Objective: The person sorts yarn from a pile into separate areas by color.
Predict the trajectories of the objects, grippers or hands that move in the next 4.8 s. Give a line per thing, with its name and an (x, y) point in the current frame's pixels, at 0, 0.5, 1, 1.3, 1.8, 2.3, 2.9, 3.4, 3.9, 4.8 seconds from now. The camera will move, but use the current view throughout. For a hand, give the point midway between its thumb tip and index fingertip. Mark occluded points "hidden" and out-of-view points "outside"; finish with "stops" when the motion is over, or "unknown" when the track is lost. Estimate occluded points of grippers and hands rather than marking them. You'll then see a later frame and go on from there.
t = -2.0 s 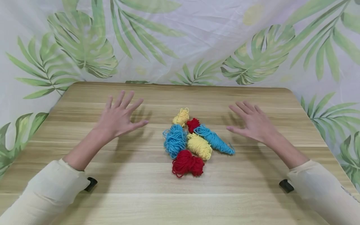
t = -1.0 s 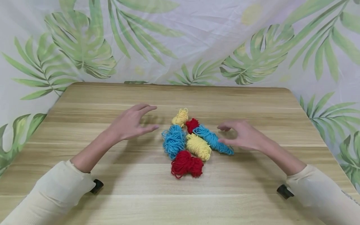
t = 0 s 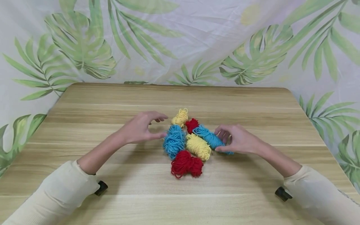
long tapered blue yarn skein: (213, 139) (212, 139) (213, 138) (214, 138) (220, 134) (228, 125) (242, 119) (252, 116) (259, 116) (259, 116)
loose blue yarn bundle: (174, 141) (174, 141) (175, 142) (175, 141) (175, 142) (175, 141) (176, 142) (175, 141) (175, 139) (176, 133)
left hand: (161, 125) (166, 132) (168, 136) (168, 139) (168, 140) (168, 140) (168, 139) (167, 139) (166, 136) (165, 130)
right hand: (209, 142) (209, 143) (212, 141) (213, 139) (218, 136) (226, 127) (239, 121) (248, 118) (254, 117) (254, 118)

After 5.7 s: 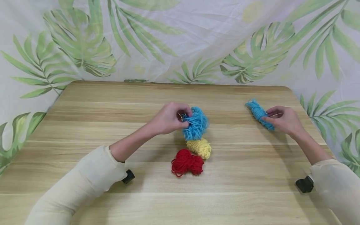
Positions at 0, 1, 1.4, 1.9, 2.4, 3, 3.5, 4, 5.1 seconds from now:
loose blue yarn bundle: (195, 124) (209, 118) (213, 116) (216, 113) (221, 113) (226, 113) (231, 113) (238, 110) (248, 111)
left hand: (182, 122) (198, 116) (202, 113) (206, 110) (210, 110) (215, 109) (220, 110) (227, 106) (235, 107)

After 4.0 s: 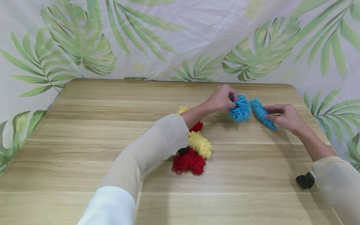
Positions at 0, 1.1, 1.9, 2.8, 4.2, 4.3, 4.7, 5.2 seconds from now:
loose blue yarn bundle: (240, 109) (249, 110) (252, 112) (252, 117) (252, 121) stops
left hand: (228, 105) (236, 106) (239, 109) (241, 112) (239, 113) (239, 112) (233, 110) (221, 105)

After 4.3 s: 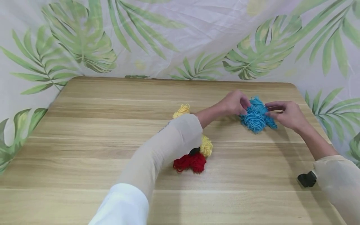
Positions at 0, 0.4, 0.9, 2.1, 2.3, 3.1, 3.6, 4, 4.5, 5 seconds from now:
left hand: (240, 111) (234, 108) (222, 104) (190, 102) (186, 103) (181, 107) (179, 110) (179, 114) (177, 113) (176, 111)
right hand: (257, 109) (259, 108) (254, 106) (241, 108) (238, 110) (233, 113) (226, 116) (220, 120) (212, 125) (207, 127)

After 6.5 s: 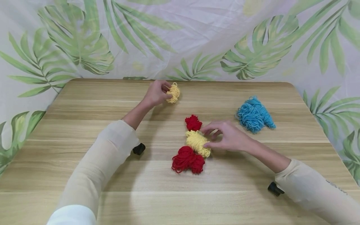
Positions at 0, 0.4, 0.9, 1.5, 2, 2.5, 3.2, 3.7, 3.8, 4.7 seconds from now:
large yellow yarn bundle: (198, 143) (198, 143) (198, 144) (198, 144) (199, 144) (201, 143) (203, 137) (206, 131) (206, 129) (208, 112)
left hand: (165, 93) (165, 93) (166, 94) (166, 94) (166, 95) (164, 95) (164, 96) (168, 102) (170, 104) (182, 124)
right hand: (195, 140) (194, 142) (195, 143) (199, 145) (200, 145) (202, 143) (203, 137) (207, 130) (207, 129) (209, 113)

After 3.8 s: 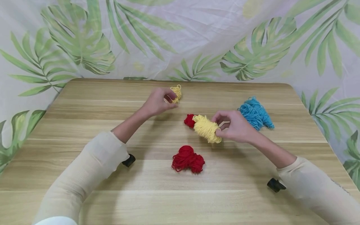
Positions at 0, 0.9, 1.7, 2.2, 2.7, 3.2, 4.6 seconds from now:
large yellow yarn bundle: (206, 129) (208, 112) (206, 107) (201, 104) (198, 102) (196, 100) (190, 99)
large red yarn bundle: (188, 160) (188, 160) (188, 160) (188, 160) (188, 159) (188, 157) (185, 134)
left hand: (171, 103) (182, 123) (188, 140) (187, 152) (183, 155) (183, 151) (176, 130)
right hand: (208, 128) (209, 113) (205, 108) (201, 105) (198, 103) (196, 102) (189, 101)

